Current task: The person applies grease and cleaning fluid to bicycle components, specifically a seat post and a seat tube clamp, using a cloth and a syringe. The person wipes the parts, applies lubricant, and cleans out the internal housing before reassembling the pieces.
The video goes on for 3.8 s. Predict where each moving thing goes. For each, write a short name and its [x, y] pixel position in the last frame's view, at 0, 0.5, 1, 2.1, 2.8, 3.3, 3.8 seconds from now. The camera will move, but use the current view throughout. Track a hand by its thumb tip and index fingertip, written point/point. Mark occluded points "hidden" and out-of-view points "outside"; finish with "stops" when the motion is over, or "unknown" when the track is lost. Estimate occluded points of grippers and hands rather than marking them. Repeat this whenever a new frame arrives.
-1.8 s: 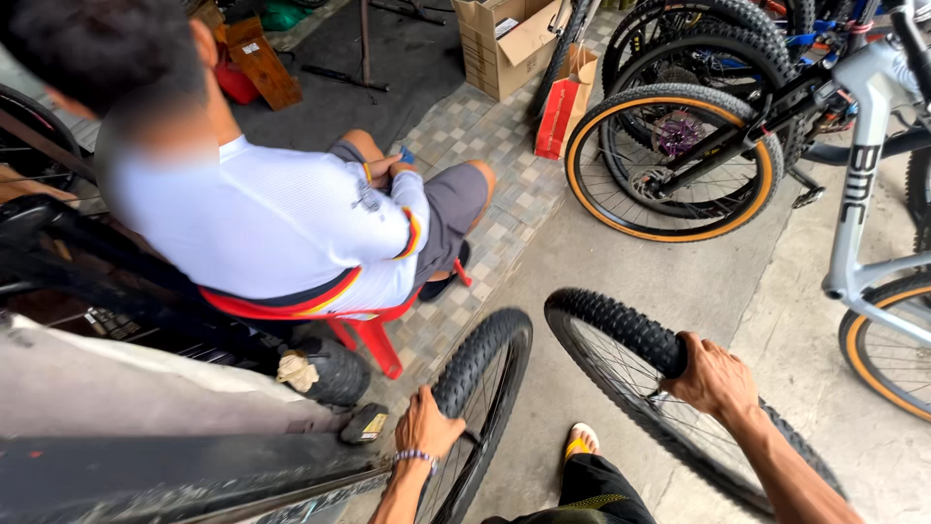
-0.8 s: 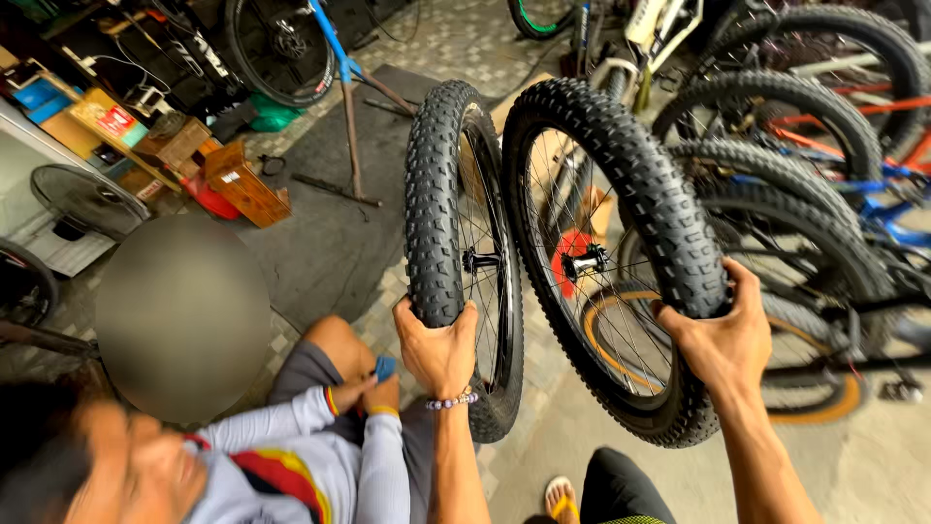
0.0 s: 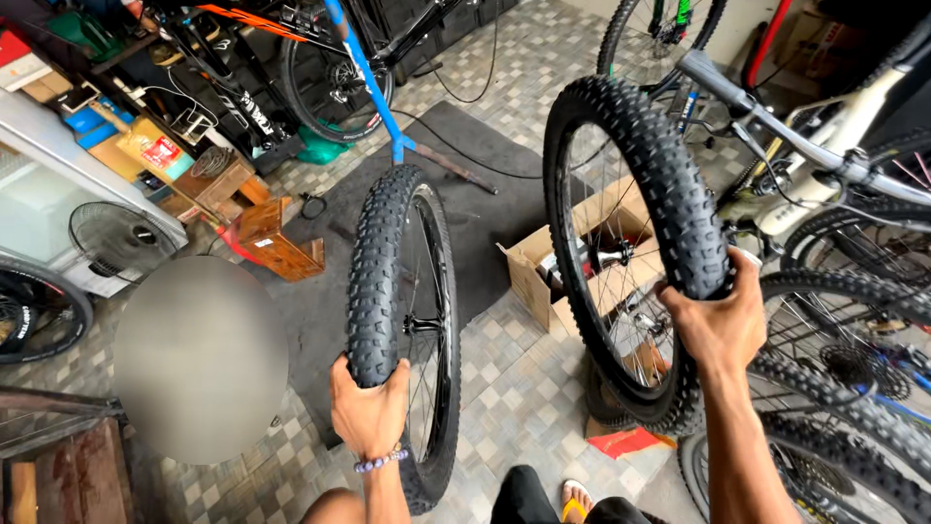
knobby bicycle wheel: [407, 327] [419, 283] [493, 167] [573, 21] outside outside outside
knobby bicycle wheel: [633, 255] [646, 199] [653, 213] [647, 161] [650, 152] [655, 66] outside
left hand: [402, 363]/[352, 357] [415, 305]/[370, 295] [483, 181]/[454, 164] [579, 12]/[553, 8] outside outside outside
right hand: [668, 289]/[732, 251] [670, 221]/[736, 191] [690, 199]/[766, 175] [662, 143]/[717, 122] [671, 153]/[709, 140] unknown

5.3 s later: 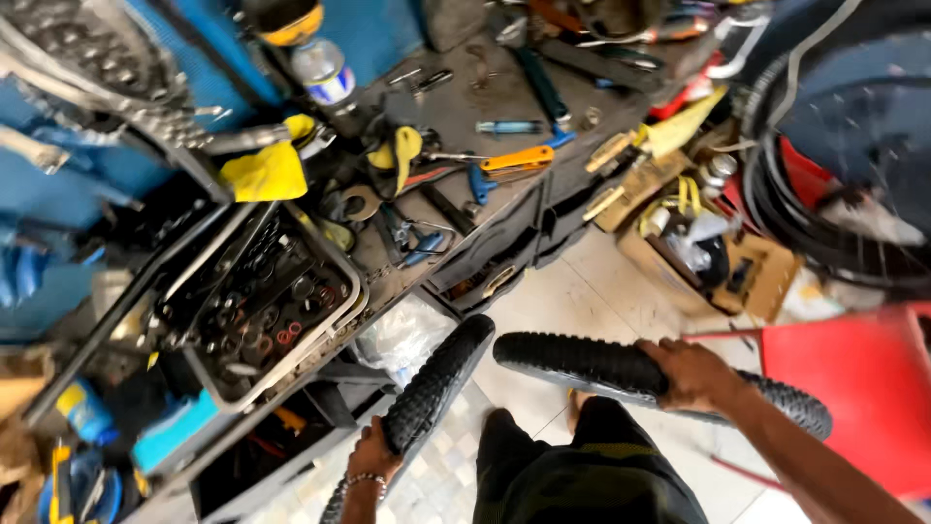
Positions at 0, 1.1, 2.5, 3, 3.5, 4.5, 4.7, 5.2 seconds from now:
knobby bicycle wheel: [415, 415] [370, 475] [352, 486] [347, 500] [352, 514] outside outside outside
knobby bicycle wheel: [658, 381] [536, 353] [510, 332] [531, 341] [541, 356] [510, 330] [506, 330] [496, 343]
left hand: [401, 463]/[381, 425] [413, 517]/[379, 508] [392, 379]/[376, 377] [367, 476]/[345, 441] [370, 496]/[357, 472] outside outside [215, 374]/[195, 387]
right hand: [665, 406]/[641, 346] [537, 380]/[482, 374] [524, 322]/[474, 303] [519, 358]/[486, 328] [541, 358]/[503, 336] [481, 337]/[456, 318] [460, 329]/[447, 310] [365, 258]/[351, 244]

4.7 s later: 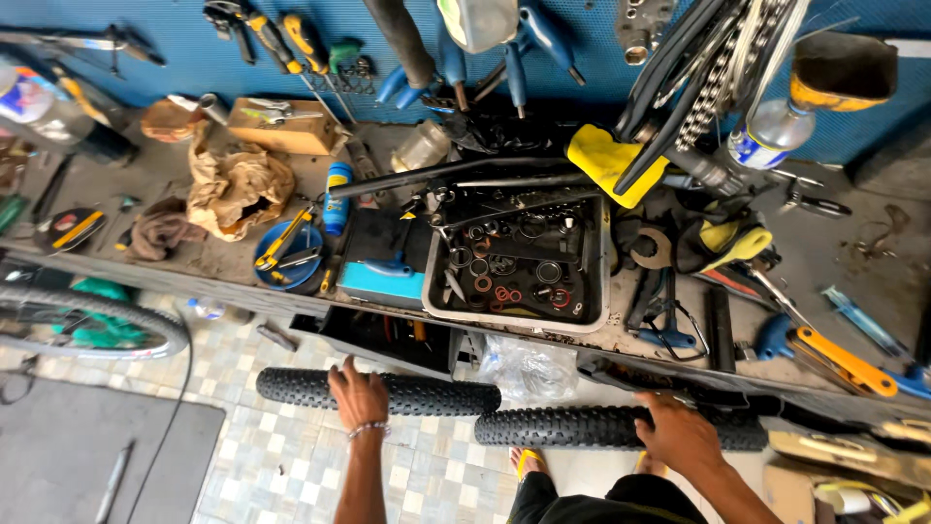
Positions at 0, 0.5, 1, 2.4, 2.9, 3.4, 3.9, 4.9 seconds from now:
knobby bicycle wheel: [378, 393] [383, 418] [383, 418] [371, 393] [363, 393] stops
long black bicycle frame piece: [524, 183] [524, 183] [524, 183] [524, 183] [524, 183] [524, 183] [524, 183] [575, 191]
blue grease syringe: [864, 323] [864, 323] [864, 323] [864, 323] [858, 320] [852, 317] [830, 278] [795, 318]
left hand: [375, 373]/[352, 354] [481, 264]/[462, 257] [357, 479]/outside [366, 378]/[344, 380] [667, 238]/[659, 232] [653, 249]/[646, 245] [517, 212]/[515, 213] [502, 152]/[515, 166]
right hand: [638, 424]/[643, 396] [682, 322]/[678, 297] [673, 349]/[669, 332] [665, 319]/[678, 303] [832, 282]/[837, 269] [837, 327]/[847, 300] [809, 289]/[811, 256] [755, 330]/[757, 293]

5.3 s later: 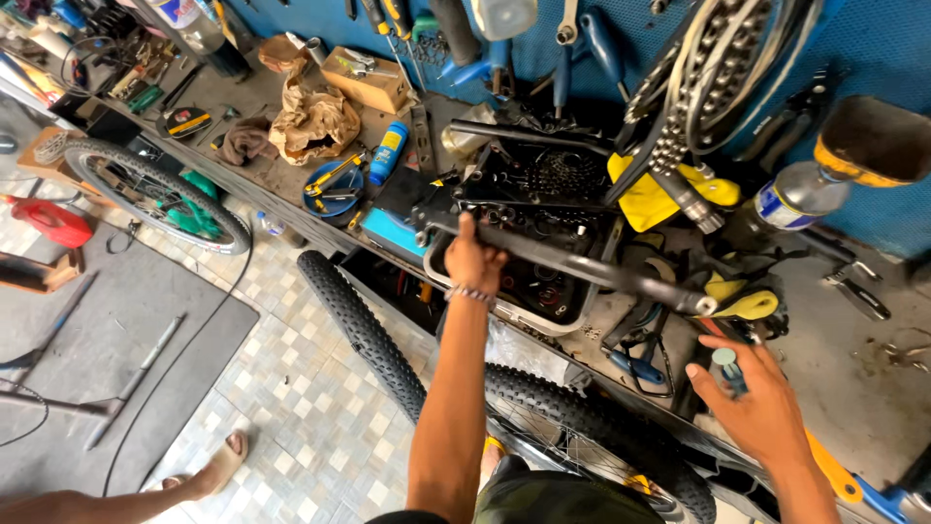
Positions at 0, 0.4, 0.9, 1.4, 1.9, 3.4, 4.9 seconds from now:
long black bicycle frame piece: [560, 262] [400, 313] [421, 362] [437, 430] [426, 440] [499, 413] [495, 415]
blue grease syringe: [729, 371] [655, 346] [620, 314] [602, 300] hidden [573, 261] [573, 261]
grey and yellow cloth: [738, 300] [738, 300] [738, 300] [738, 300] [738, 300] [738, 300] [869, 275]
small metal ring: hidden hidden hidden hidden hidden [592, 320] [575, 303]
left hand: [463, 215]/[485, 226] [343, 274]/[375, 280] [459, 341]/[454, 314] [460, 361]/[472, 349] [441, 368]/[468, 357] [583, 321]/[586, 320] [568, 306]/[573, 312]
right hand: [690, 373]/[703, 340] [628, 351]/[633, 324] [594, 312]/[586, 298] [583, 312]/[571, 278] [567, 286]/[543, 256] [626, 329]/[633, 312] outside

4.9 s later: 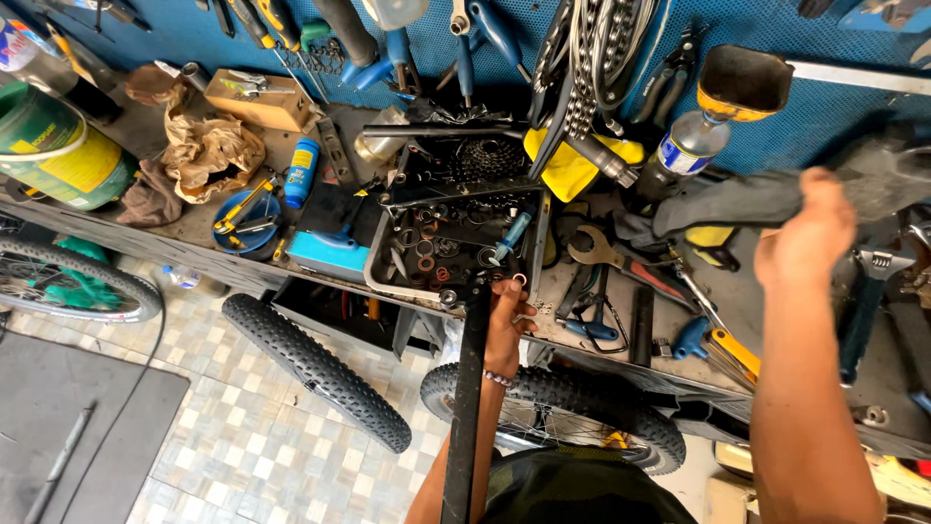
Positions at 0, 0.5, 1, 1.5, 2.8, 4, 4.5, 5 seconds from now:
grey and yellow cloth: [749, 204] [545, 272] [523, 290] [558, 269] [534, 293] [533, 307] [540, 322] [523, 302]
small metal ring: [519, 279] [520, 268] [519, 277] [517, 288] [518, 281] [503, 278] [517, 299] [513, 291]
left hand: [514, 283]/[519, 289] [512, 275]/[516, 278] [508, 291]/[515, 288] [512, 291]/[514, 297] [513, 284]/[517, 291] [495, 280]/[503, 284] [515, 301]/[514, 301] [506, 298]/[507, 288]
right hand: [808, 184]/[801, 183] [569, 273]/[554, 254] [527, 291]/[526, 280] [561, 256]/[554, 249] [544, 252]/[535, 264] [533, 284]/[527, 270] [545, 293]/[538, 282] [529, 292]/[527, 286]

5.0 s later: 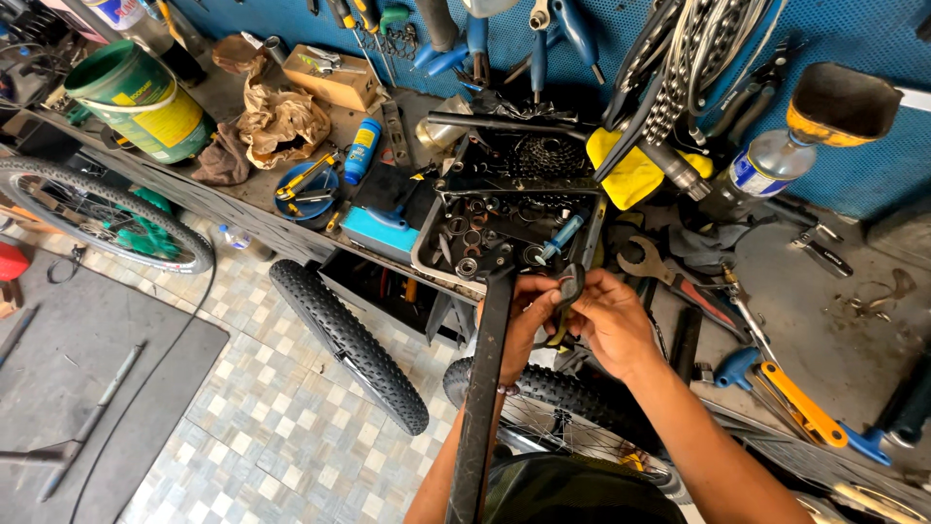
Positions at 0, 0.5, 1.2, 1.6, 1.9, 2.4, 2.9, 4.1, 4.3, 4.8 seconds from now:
long black bicycle frame piece: [484, 393] [480, 399] [480, 397] [469, 394] [478, 394] [485, 395] [484, 402] [450, 407] [455, 404] [448, 402]
grey and yellow cloth: [567, 301] [570, 299] [552, 299] [567, 299] [559, 303] [569, 307] [569, 329] [726, 283] [704, 290] [702, 284]
small metal ring: [561, 288] [551, 292] [538, 285] [530, 280] hidden hidden hidden [487, 293] [495, 289] [494, 287]
left hand: [554, 294]/[555, 284] [545, 294]/[547, 289] [537, 294]/[548, 290] [522, 284]/[526, 285] [535, 293]/[543, 291] [552, 318]/[549, 319] [549, 319]/[552, 319] [483, 291]/[488, 295] stops
right hand: [575, 292]/[574, 287] [574, 294]/[570, 283] [554, 294]/[552, 291] [582, 288]/[574, 280] [555, 300]/[554, 289] [586, 291]/[579, 278] [568, 320]/[567, 307] [791, 232]/[791, 230] [712, 233]/[715, 225] [499, 282]/[505, 279]

